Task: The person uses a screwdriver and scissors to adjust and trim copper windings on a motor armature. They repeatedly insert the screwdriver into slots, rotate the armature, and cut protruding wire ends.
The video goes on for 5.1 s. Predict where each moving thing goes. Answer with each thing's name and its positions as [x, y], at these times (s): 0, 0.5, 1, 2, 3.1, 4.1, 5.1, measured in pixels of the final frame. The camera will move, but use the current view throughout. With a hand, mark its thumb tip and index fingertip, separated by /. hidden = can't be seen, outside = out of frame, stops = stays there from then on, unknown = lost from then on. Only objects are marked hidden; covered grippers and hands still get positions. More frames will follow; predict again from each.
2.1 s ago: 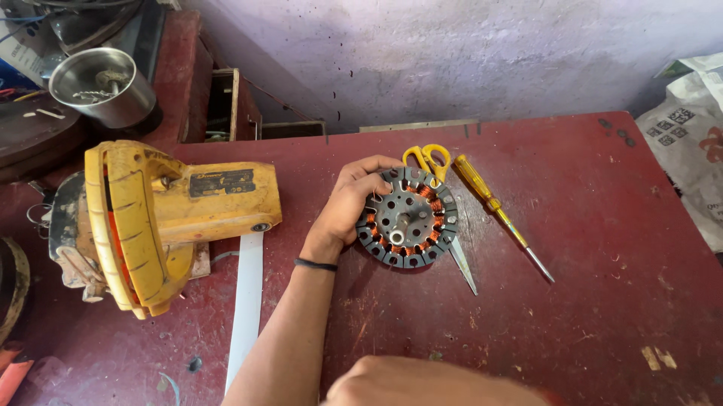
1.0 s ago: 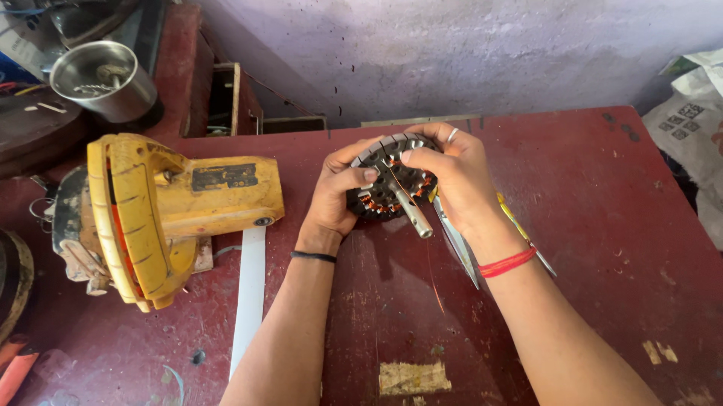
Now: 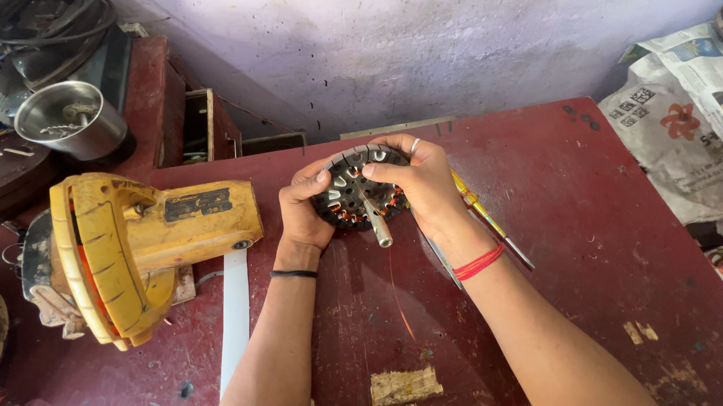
motor armature with copper windings: [361, 188] [357, 188] [350, 186] [361, 190] [371, 194] stops
loose strand of copper wire: [394, 282] [394, 282] [382, 269] [469, 224] [403, 234] [451, 244] [445, 259]
left hand: [325, 173]/[349, 153] [322, 178]/[346, 154] [322, 178]/[346, 152] [325, 181]/[345, 155] [346, 170]/[359, 161] [354, 178]/[368, 167] [352, 178]/[366, 167]
right hand: [369, 171]/[370, 150] [366, 168]/[383, 136] [368, 212]/[373, 215] [484, 217]/[489, 214] [404, 236]/[398, 232] [396, 146]/[400, 136] [393, 182]/[391, 142]

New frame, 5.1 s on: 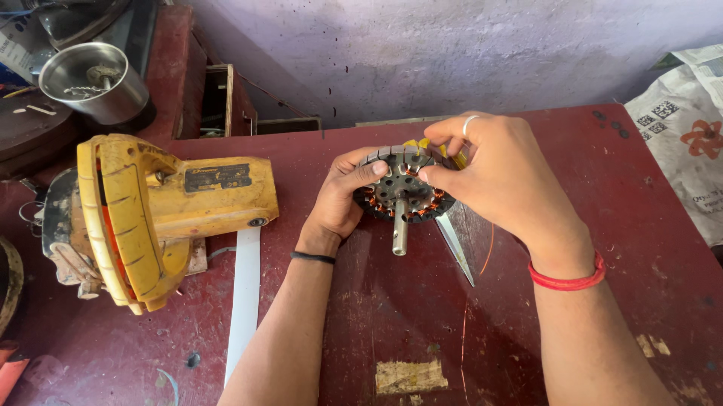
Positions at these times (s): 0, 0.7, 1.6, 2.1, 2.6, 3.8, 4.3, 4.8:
loose strand of copper wire: [489, 250] [486, 258] [476, 253] [454, 289] [464, 241] [470, 303] [480, 332] [427, 286]
left hand: [383, 165]/[397, 156] [382, 196]/[405, 139] [376, 177]/[402, 142] [375, 179]/[406, 150] [373, 172]/[402, 145] [372, 178]/[392, 144] [368, 176]/[393, 149] [369, 171]/[396, 153]
right hand: [428, 172]/[429, 131] [426, 177]/[413, 129] [426, 168]/[418, 133] [413, 175]/[396, 99] [439, 170]/[436, 146] [421, 204]/[419, 204] [436, 234]/[428, 239] [367, 329]/[372, 328]

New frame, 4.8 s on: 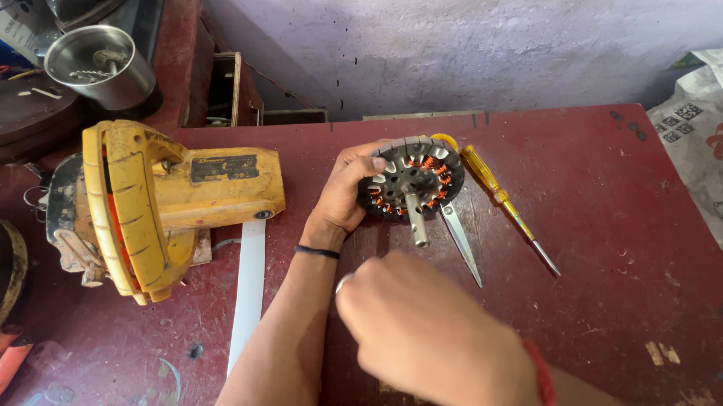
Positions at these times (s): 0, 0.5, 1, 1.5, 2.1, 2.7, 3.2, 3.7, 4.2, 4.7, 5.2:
loose strand of copper wire: [437, 286] [398, 251] [400, 254] [391, 258] [387, 255] [388, 258] [391, 255] [377, 236] [400, 244] [401, 280] [424, 286]
left hand: [380, 167]/[408, 149] [384, 166]/[407, 155] [392, 168]/[407, 153] [390, 168]/[405, 163] [397, 164]/[397, 166] [395, 164]/[410, 148] [396, 164]/[405, 153] [392, 161]/[403, 146] [396, 162]/[402, 147] [398, 160]/[402, 147] [402, 164]/[403, 146]
right hand: [377, 329]/[382, 328] [443, 150]/[440, 129] [427, 159]/[420, 142] [424, 166]/[418, 152] [422, 177]/[414, 157] [416, 172]/[412, 160] [409, 183]/[403, 172] [347, 378]/[345, 379] [419, 185]/[401, 171] [413, 185]/[403, 174] [460, 205]/[449, 197]

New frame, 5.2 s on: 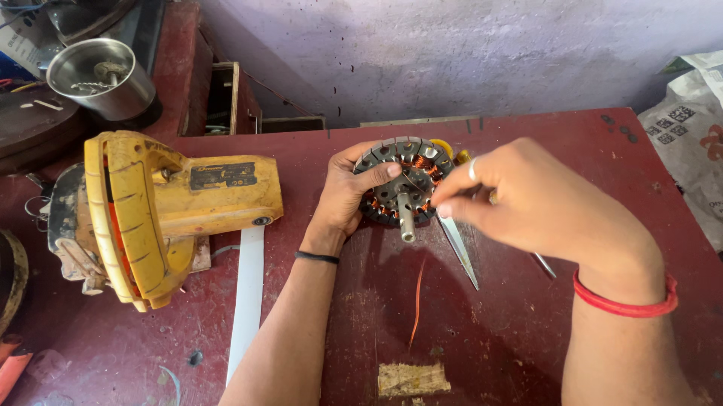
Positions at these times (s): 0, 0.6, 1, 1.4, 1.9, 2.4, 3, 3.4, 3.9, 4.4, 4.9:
loose strand of copper wire: [419, 288] [411, 288] [401, 291] [397, 285] [389, 286] [392, 281] [398, 282] [397, 275] [402, 286] [401, 289] [404, 302]
left hand: [397, 168]/[398, 149] [400, 171]/[403, 152] [399, 171]/[403, 153] [397, 170]/[400, 152] [398, 171]/[403, 155] [396, 172]/[403, 157] [396, 169]/[403, 135] [396, 177]/[409, 144] [394, 179]/[405, 159] [393, 176]/[407, 165] [394, 178]/[408, 165]
right hand: [454, 208]/[443, 200] [436, 139]/[429, 128] [426, 140]/[421, 126] [398, 173]/[414, 130] [399, 171]/[415, 141] [394, 178]/[411, 147] [405, 181]/[411, 151] [404, 187]/[412, 165] [423, 180]/[442, 159] [422, 197]/[420, 185] [408, 229]/[411, 226]

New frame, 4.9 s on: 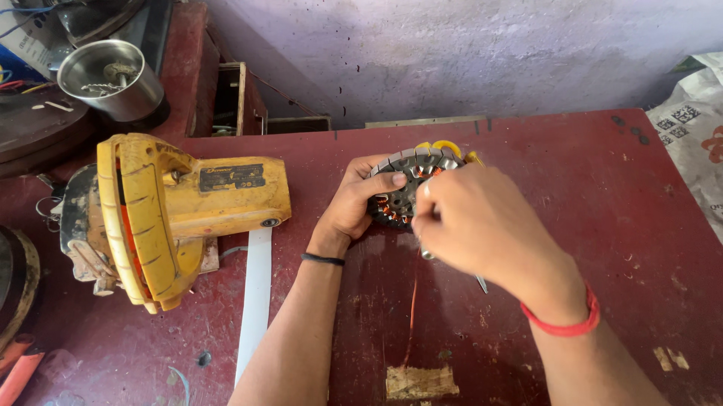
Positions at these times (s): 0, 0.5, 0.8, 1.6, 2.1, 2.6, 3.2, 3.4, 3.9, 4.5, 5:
motor armature with copper windings: [404, 189] [413, 182] [417, 185] [420, 193] [410, 214] [414, 218] [388, 207] [395, 208] [415, 207] [424, 223] [445, 235]
loose strand of copper wire: [413, 302] [383, 324] [368, 336] [367, 323] [353, 296] hidden hidden hidden hidden hidden hidden
left hand: [403, 179]/[416, 166] [397, 168]/[410, 160] [400, 169]/[415, 159] [404, 176]/[408, 159] [397, 196]/[405, 155] [391, 174]/[394, 150] [373, 199]/[416, 144] [388, 198]/[419, 141] [407, 198]/[405, 167] [426, 229]/[415, 208] [449, 235]/[432, 210]
right hand: [418, 229]/[420, 227] outside [442, 147]/[440, 129] [431, 185]/[429, 172] [435, 205]/[427, 200] [427, 194]/[418, 192] [406, 202]/[405, 192] [414, 197]/[409, 187] [434, 183]/[422, 171] [442, 230]/[435, 204] [452, 231]/[453, 207]

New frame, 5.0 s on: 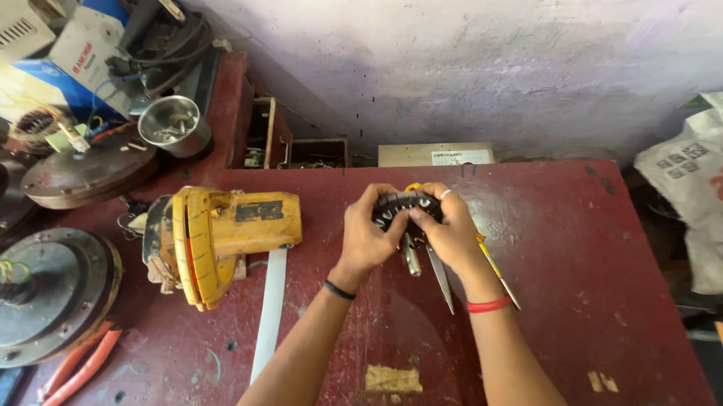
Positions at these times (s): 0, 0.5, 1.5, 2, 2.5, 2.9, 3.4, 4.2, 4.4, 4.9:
motor armature with copper windings: [407, 214] [410, 220] [408, 215] [404, 203] [406, 203] [407, 201] [403, 250] [391, 285] [397, 283] [409, 287]
left hand: [407, 213]/[397, 196] [408, 222]/[400, 209] [403, 207]/[395, 204] [400, 200]/[393, 197] [399, 198]/[393, 195] [397, 195]/[391, 193] [397, 231]/[396, 225] [393, 247]/[392, 245] [401, 253]/[390, 246] [419, 275]/[404, 258]
right hand: [413, 212]/[414, 195] [417, 215]/[417, 197] [416, 224]/[425, 205] [392, 244]/[392, 231] [394, 252]/[387, 240] [380, 257]/[384, 254] outside [399, 283]/[395, 273] [399, 285]/[396, 273] [429, 279]/[425, 267]

